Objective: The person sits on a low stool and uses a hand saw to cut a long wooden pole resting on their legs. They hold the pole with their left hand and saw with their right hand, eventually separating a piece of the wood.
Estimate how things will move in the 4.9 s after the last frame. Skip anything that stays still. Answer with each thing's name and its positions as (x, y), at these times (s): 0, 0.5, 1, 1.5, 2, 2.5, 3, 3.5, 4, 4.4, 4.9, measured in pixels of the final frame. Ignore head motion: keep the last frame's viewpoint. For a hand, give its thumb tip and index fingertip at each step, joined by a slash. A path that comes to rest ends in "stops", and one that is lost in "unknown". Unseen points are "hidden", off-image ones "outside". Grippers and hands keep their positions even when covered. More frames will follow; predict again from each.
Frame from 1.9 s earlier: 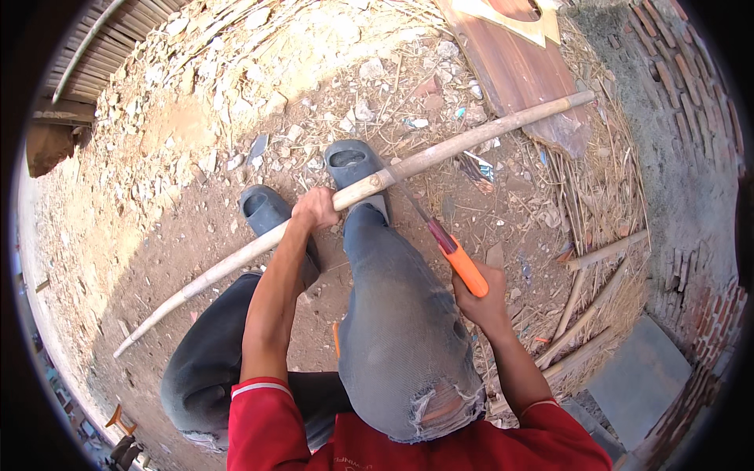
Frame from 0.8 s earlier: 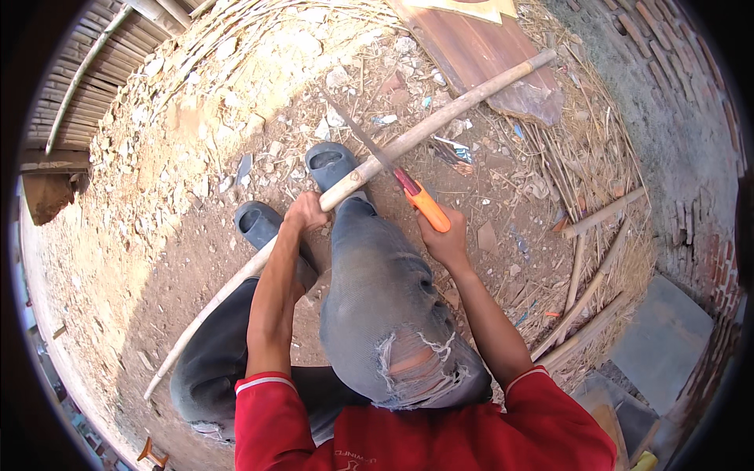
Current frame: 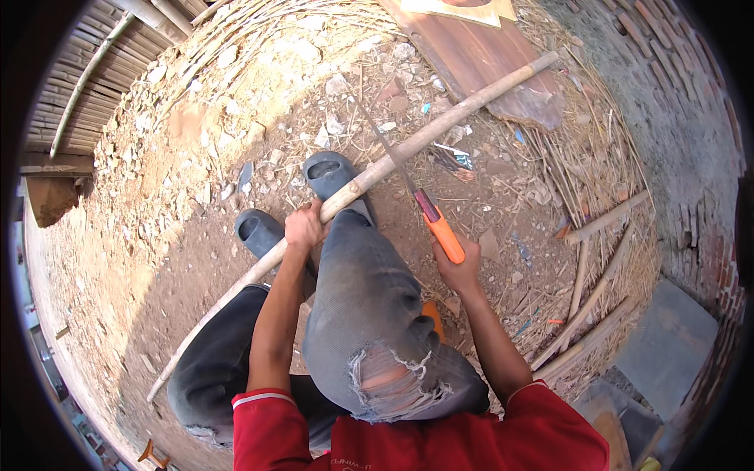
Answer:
hand saw with orange handle: (415, 192) (430, 239) (393, 185) (412, 230) (387, 194) (375, 158) (391, 182) (404, 189) (417, 222) (370, 158) (447, 169)
right hand: (435, 242)/(439, 241) (453, 283)/(454, 278) (424, 223)/(432, 228) (416, 252)/(414, 241) (410, 248)/(408, 234) (403, 192)/(414, 185) (422, 237)/(424, 229) (440, 243)/(444, 242) (446, 275)/(451, 273) (393, 200)/(396, 193) (454, 237)/(453, 241)

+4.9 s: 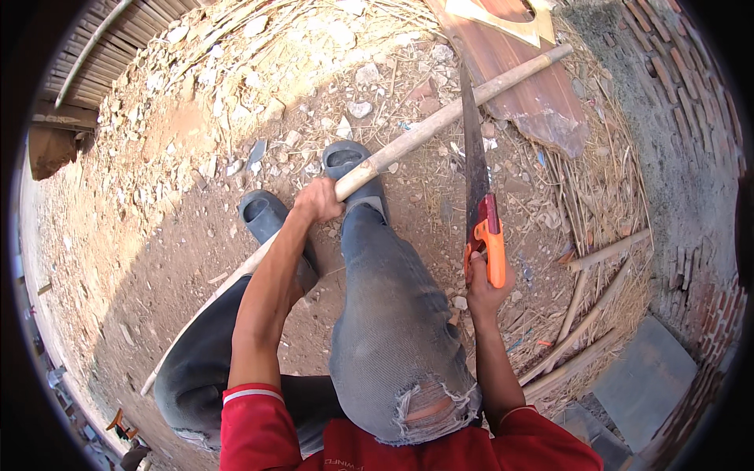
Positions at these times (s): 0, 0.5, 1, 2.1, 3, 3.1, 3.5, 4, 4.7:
hand saw with orange handle: (478, 183) (432, 205) (412, 174) (446, 261) (446, 267) (446, 259) (443, 257) (425, 156) (442, 231)
right hand: (474, 252)/(473, 256) (453, 262)/(457, 261) (430, 222)/(432, 218) (456, 311)/(459, 307) (457, 309)/(456, 293) (455, 304)/(454, 290) (449, 302)/(449, 281) (449, 215)/(452, 222) (459, 291)/(461, 287)

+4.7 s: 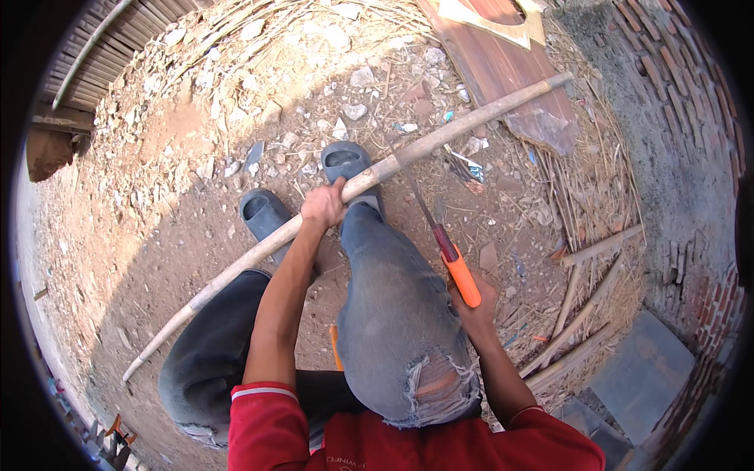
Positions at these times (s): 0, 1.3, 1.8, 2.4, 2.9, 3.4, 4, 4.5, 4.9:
hand saw with orange handle: (435, 227) (419, 194) (409, 186) (412, 171) (462, 179) (430, 217) (417, 171) (403, 204) (426, 217)
left hand: (345, 203)/(339, 188) (344, 203)/(337, 190) (342, 205)/(334, 199) (340, 201)/(335, 197) (336, 200)/(332, 198) stops
right hand: (453, 284)/(455, 280) (441, 249)/(442, 250) (429, 235)/(431, 233) (435, 226)/(436, 218) (473, 230)/(474, 227) (451, 270)/(453, 266) (451, 209)/(450, 213) (412, 248)/(413, 244) (441, 268)/(444, 264)

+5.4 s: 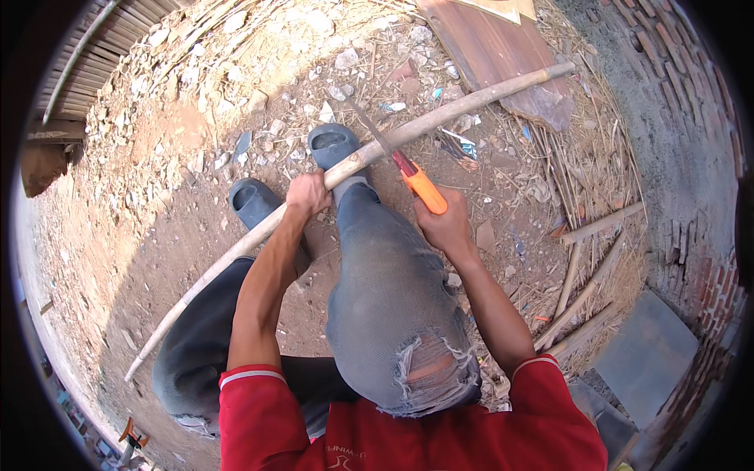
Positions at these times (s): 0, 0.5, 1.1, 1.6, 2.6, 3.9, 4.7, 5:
hand saw with orange handle: (394, 154) (386, 159) (470, 190) (479, 204) stops
long wooden pole: (335, 175) (323, 181) (327, 178) (324, 178) (232, 246) (236, 202) (247, 159) (276, 144)
medium-length wooden pole piece: hidden hidden hidden hidden (472, 216) (652, 272) (534, 236) (534, 253)
left hand: (326, 198)/(316, 189) (321, 198)/(314, 187) (320, 196)/(315, 185) (322, 197)/(314, 185) (327, 193)/(321, 182) (331, 131)/(328, 113) (252, 181)/(244, 164) (312, 143)/(311, 121)
right hand: (426, 216)/(433, 220) (408, 214)/(408, 208) (470, 255)/(475, 256) (447, 146)/(458, 146) (459, 187)/(449, 183) (672, 269)/(655, 249) (466, 217)/(479, 207) (514, 278)/(540, 276)

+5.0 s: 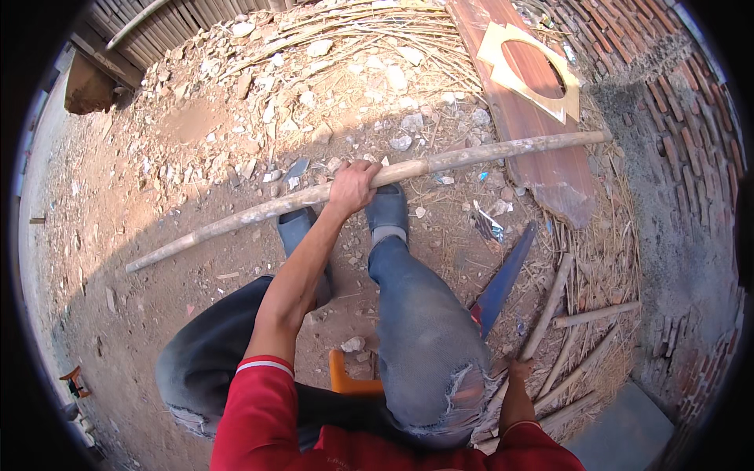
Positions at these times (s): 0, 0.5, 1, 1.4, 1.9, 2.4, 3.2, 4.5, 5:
long wooden pole: (359, 181) (366, 186) (374, 188) (378, 188) (385, 184) (391, 188) stops
medium-length wooden pole piece: (536, 336) (546, 328) (487, 210) (475, 184) (566, 309) (568, 360) stops
short wooden pole piece: (596, 314) (596, 314) (596, 314) (596, 314) (596, 314) (596, 314) (548, 236) (488, 182) (491, 184)
left hand: (370, 188)/(376, 168) (325, 206)/(330, 182) (309, 191)/(303, 172) (359, 225)/(354, 200) (353, 218)/(346, 197) (369, 231)/(369, 209) (435, 222)/(432, 211) (369, 204)/(369, 202) (369, 212)/(367, 212)
right hand: (512, 355)/(535, 357) (518, 356)/(535, 353) (509, 206)/(501, 192) (495, 178)/(487, 168) (552, 348)/(562, 339) (566, 333)/(565, 342) (417, 232)/(414, 221) (474, 174)/(486, 179) (472, 178)/(482, 181)

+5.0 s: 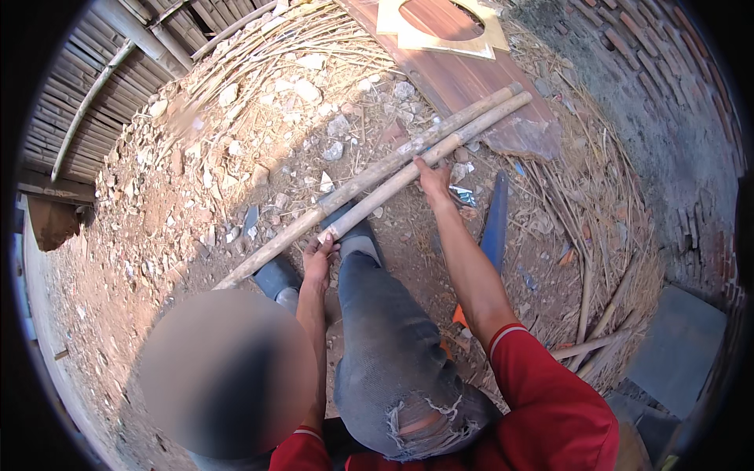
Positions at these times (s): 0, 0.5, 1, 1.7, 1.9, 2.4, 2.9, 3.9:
hand saw with orange handle: (494, 238) (494, 238) (494, 238) (494, 238) (494, 238) (494, 238) (487, 233) (527, 274)
long wooden pole: (326, 207) (326, 207) (291, 231) (324, 229) (319, 231) (315, 233) (320, 229) (337, 216)
short wooden pole piece: (429, 159) (407, 164) (554, 228) (588, 310) stops
left hand: (329, 234)/(329, 233) (321, 230)/(320, 230) (301, 234)/(285, 223) (381, 196)/(367, 184) (372, 197)/(358, 192) (371, 197)/(354, 199) (371, 200)/(352, 201) (365, 193)/(338, 199)
right hand: (416, 157)/(429, 155) (394, 167)/(414, 157) (558, 211)/(557, 213) (491, 304)/(507, 292) (478, 317)/(493, 305) (527, 360)/(540, 351) (515, 356)/(526, 348) (526, 312)/(526, 309)

